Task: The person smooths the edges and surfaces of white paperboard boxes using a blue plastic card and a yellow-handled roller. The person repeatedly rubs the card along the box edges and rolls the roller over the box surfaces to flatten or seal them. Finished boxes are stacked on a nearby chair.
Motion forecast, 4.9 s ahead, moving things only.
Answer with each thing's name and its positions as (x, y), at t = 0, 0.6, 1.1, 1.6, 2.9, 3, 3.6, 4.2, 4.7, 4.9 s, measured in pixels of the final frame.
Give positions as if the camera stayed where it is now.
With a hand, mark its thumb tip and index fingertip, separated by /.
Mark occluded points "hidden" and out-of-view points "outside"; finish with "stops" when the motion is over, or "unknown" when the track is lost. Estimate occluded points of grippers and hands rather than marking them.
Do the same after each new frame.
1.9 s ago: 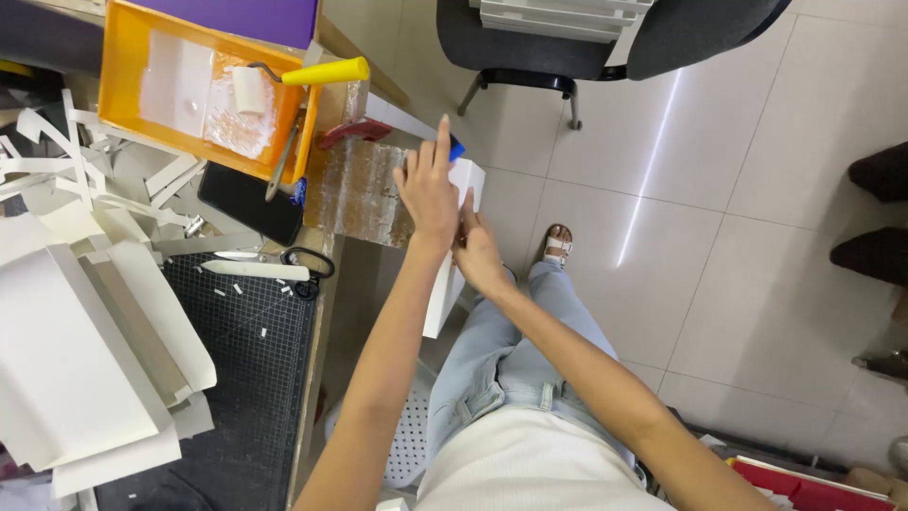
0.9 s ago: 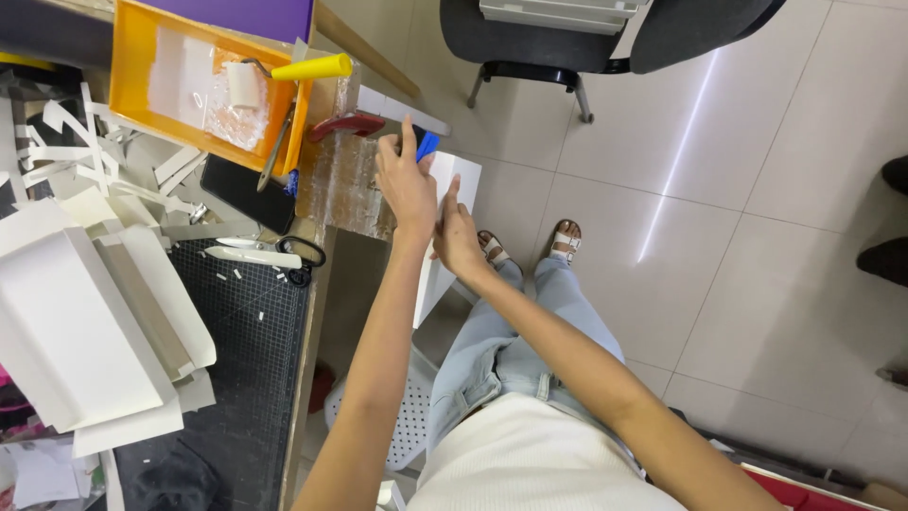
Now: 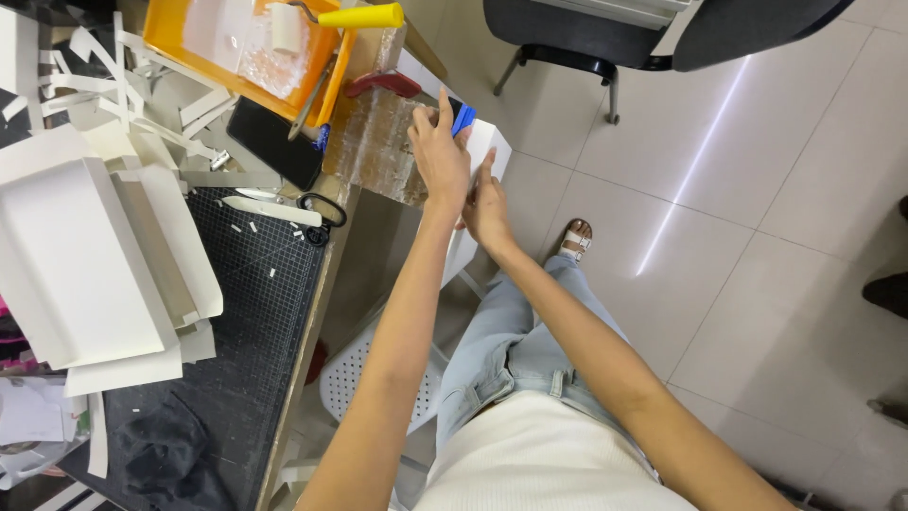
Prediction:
blue plastic squeegee card: (463, 121) (424, 216) (495, 164) (460, 132) (448, 154) (461, 107) (463, 115) (439, 172) (477, 125) (458, 178)
white paperboard box: (472, 199) (454, 196) (439, 196) (454, 192) (452, 196) (453, 196) (452, 195) (453, 197) (454, 193) (449, 189)
left hand: (461, 131)/(442, 91) (430, 230)/(412, 193) (467, 215)/(439, 184) (460, 204)/(445, 225) (451, 208)/(441, 227) (453, 210)/(441, 227) (449, 209)/(438, 227) (453, 207)/(441, 227) (445, 213)/(436, 222) (431, 199)/(436, 212)
right hand: (478, 166)/(479, 182) (456, 185)/(491, 146) (485, 157)/(491, 136) (456, 145)/(463, 113) (457, 160)/(447, 139) (462, 116)/(464, 89) (461, 126)/(464, 98) (448, 177)/(433, 157) (474, 128)/(482, 109) (448, 173)/(456, 154)

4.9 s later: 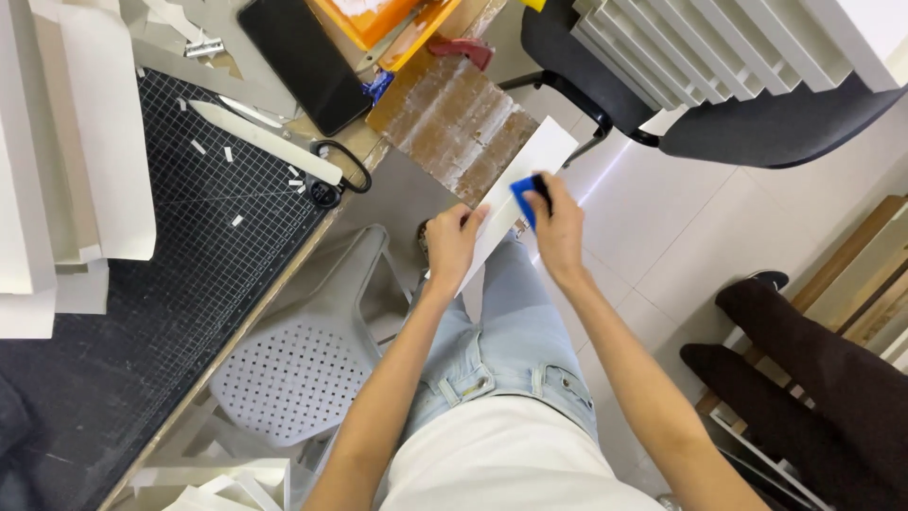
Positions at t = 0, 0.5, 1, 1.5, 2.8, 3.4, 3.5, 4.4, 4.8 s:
blue plastic squeegee card: (531, 197) (524, 166) (531, 154) (518, 175) (509, 219) (531, 180) (567, 134) (548, 234) (545, 237)
white paperboard box: (508, 203) (502, 202) (524, 179) (550, 149) (556, 140) (523, 178) (524, 180) (566, 152) (576, 155)
left hand: (488, 207)/(480, 220) (483, 266)/(453, 240) (499, 239)/(480, 238) (524, 221)/(497, 215) (517, 216)/(499, 204) (505, 251)/(486, 249) (504, 254)/(481, 253) (532, 179)/(597, 155) (566, 175)/(591, 146)
right hand: (525, 189)/(535, 173) (530, 173)/(516, 142) (533, 153)/(512, 147) (520, 174)/(500, 169) (513, 226)/(506, 201) (544, 196)/(531, 177) (577, 156)/(564, 128) (542, 234)/(543, 229) (538, 238)/(539, 232)

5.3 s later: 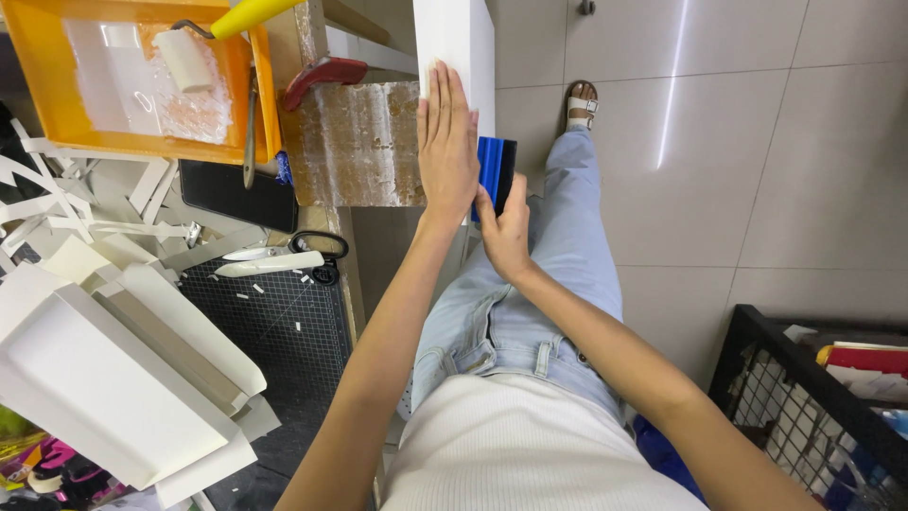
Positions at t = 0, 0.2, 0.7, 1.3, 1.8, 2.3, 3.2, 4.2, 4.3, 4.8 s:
blue plastic squeegee card: (494, 176) (492, 160) (490, 40) outside outside outside outside (500, 200) (493, 233) (594, 168)
white paperboard box: (457, 85) (457, 88) (459, 99) (467, 116) (472, 119) (467, 118) (467, 114) (467, 98) (470, 95) (499, 73)
left hand: (473, 112)/(454, 73) (463, 117)/(447, 77) (465, 120)/(453, 78) (457, 121)/(452, 77) (454, 127)/(450, 78) (457, 125)/(450, 79) (486, 120)/(452, 83) (406, 142)/(416, 98) (400, 145)/(409, 100) (506, 198)/(458, 193)
right hand: (482, 187)/(495, 179) (481, 170)/(492, 164) (471, 55)/(489, 51) outside outside outside outside (524, 184)/(521, 189) (521, 207)/(518, 221) (596, 162)/(602, 158)

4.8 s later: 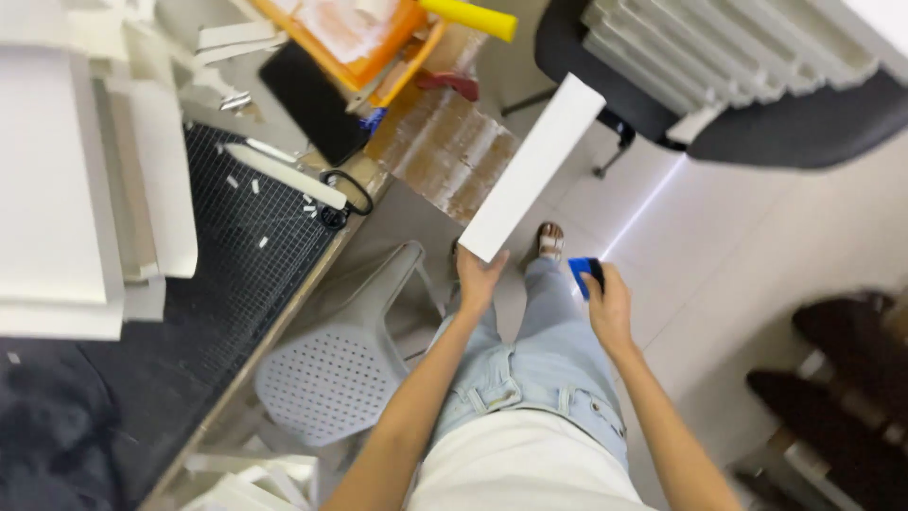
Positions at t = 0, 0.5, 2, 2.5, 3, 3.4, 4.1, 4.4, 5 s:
blue plastic squeegee card: (586, 275) (638, 252) hidden (333, 242) (269, 217) stops
white paperboard box: (532, 168) (473, 276) outside stops
white paperboard box: (50, 185) hidden outside outside (249, 458) (469, 286) (492, 221) (500, 220) (503, 221)
yellow-handled roller: (440, 7) (440, 7) (440, 7) (440, 7) (418, 3) outside outside outside outside
left hand: (504, 254)/(472, 226) (461, 360)/(464, 357) (63, 306)/(94, 308) outside (324, 460)/(350, 460) (487, 307)/(503, 298) (535, 193)/(537, 190) (492, 218)/(498, 212) (504, 225)/(505, 214)
right hand: (586, 272)/(591, 273) (614, 242)/(629, 238) unknown

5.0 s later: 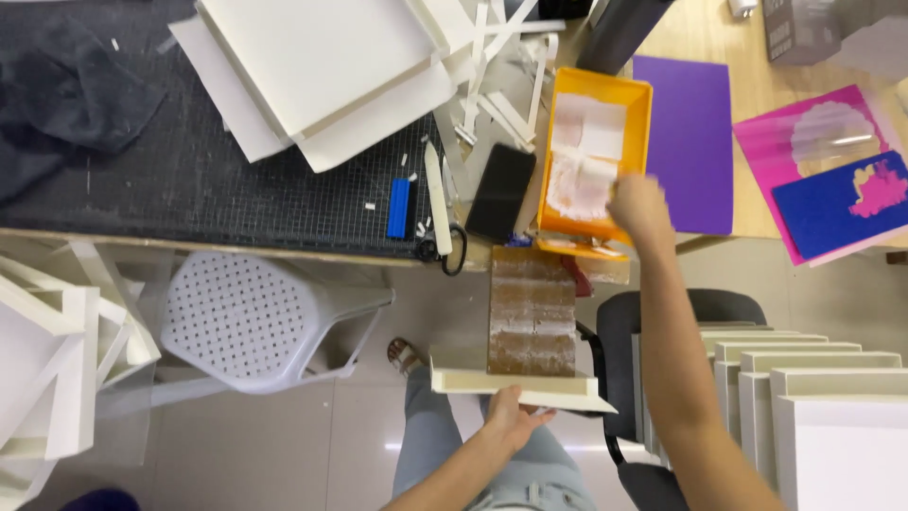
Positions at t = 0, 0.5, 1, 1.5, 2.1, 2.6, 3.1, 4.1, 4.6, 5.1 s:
white paperboard box: (518, 386) (527, 386) (532, 390) (521, 395) (520, 381) (518, 384) (518, 378) (516, 383) (517, 379) (519, 420)
yellow-handled roller: (613, 187) (609, 193) (590, 160) (617, 296) (566, 410) (527, 435) (665, 414) (553, 419) (602, 427) (566, 368)
left hand: (520, 392)/(527, 385) (543, 391)/(546, 381) (552, 383)/(542, 390) (544, 387)/(535, 391) (535, 375)/(526, 374) (539, 382)/(530, 380) (537, 380)/(523, 375) (536, 379)/(525, 378) (536, 377)/(524, 376) (576, 432)/(556, 428)
right hand: (625, 202)/(617, 210) (627, 206)/(618, 212) (594, 168)/(600, 163) (656, 312)/(642, 285) (605, 411)/(573, 405) (563, 429)/(522, 419) (711, 415)/(670, 406) (592, 418)/(562, 411) (647, 431)/(609, 420) (579, 385)/(576, 369)

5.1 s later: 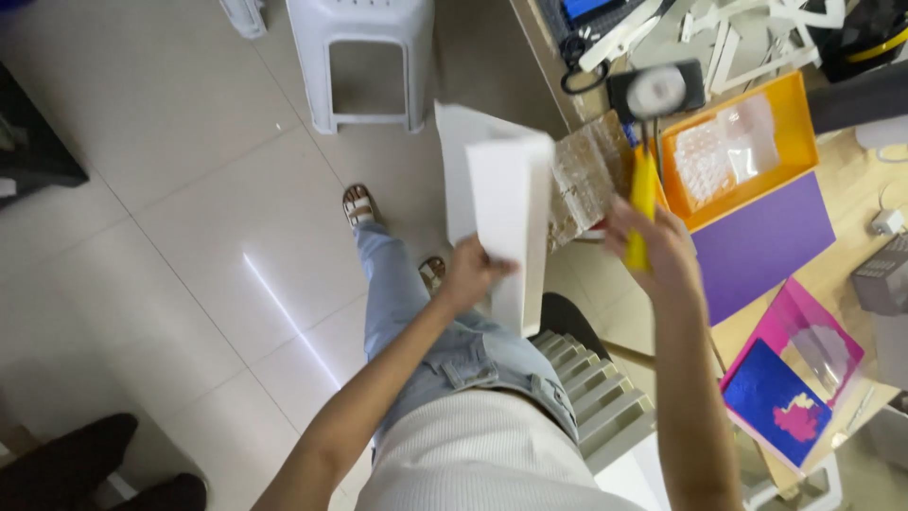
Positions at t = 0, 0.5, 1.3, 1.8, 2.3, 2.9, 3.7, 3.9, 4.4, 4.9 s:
white paperboard box: (497, 213) (520, 171) (501, 226) (490, 221) (491, 223) (497, 219) (496, 221) (493, 219) (500, 221) (536, 216)
yellow-handled roller: (645, 159) (671, 158) (585, 274) (513, 187) (511, 186) (593, 314) (595, 321) (553, 231) (592, 300) (731, 177)
left hand: (523, 267)/(512, 249) (474, 262)/(475, 263) (510, 228)/(501, 221) (509, 227)/(498, 225) (504, 230)/(498, 225) (501, 225)/(494, 221) (504, 221)/(489, 214) (500, 228)/(490, 218) (502, 230)/(490, 225) (545, 256)/(543, 247)
right hand: (615, 202)/(618, 197) (623, 191)/(627, 180) (587, 312)/(595, 283) (521, 214)/(513, 192) (520, 220)/(511, 191) (599, 348)/(591, 318) (604, 356)/(596, 324) (561, 264)/(551, 233) (608, 339)/(594, 306) (704, 165)/(733, 163)

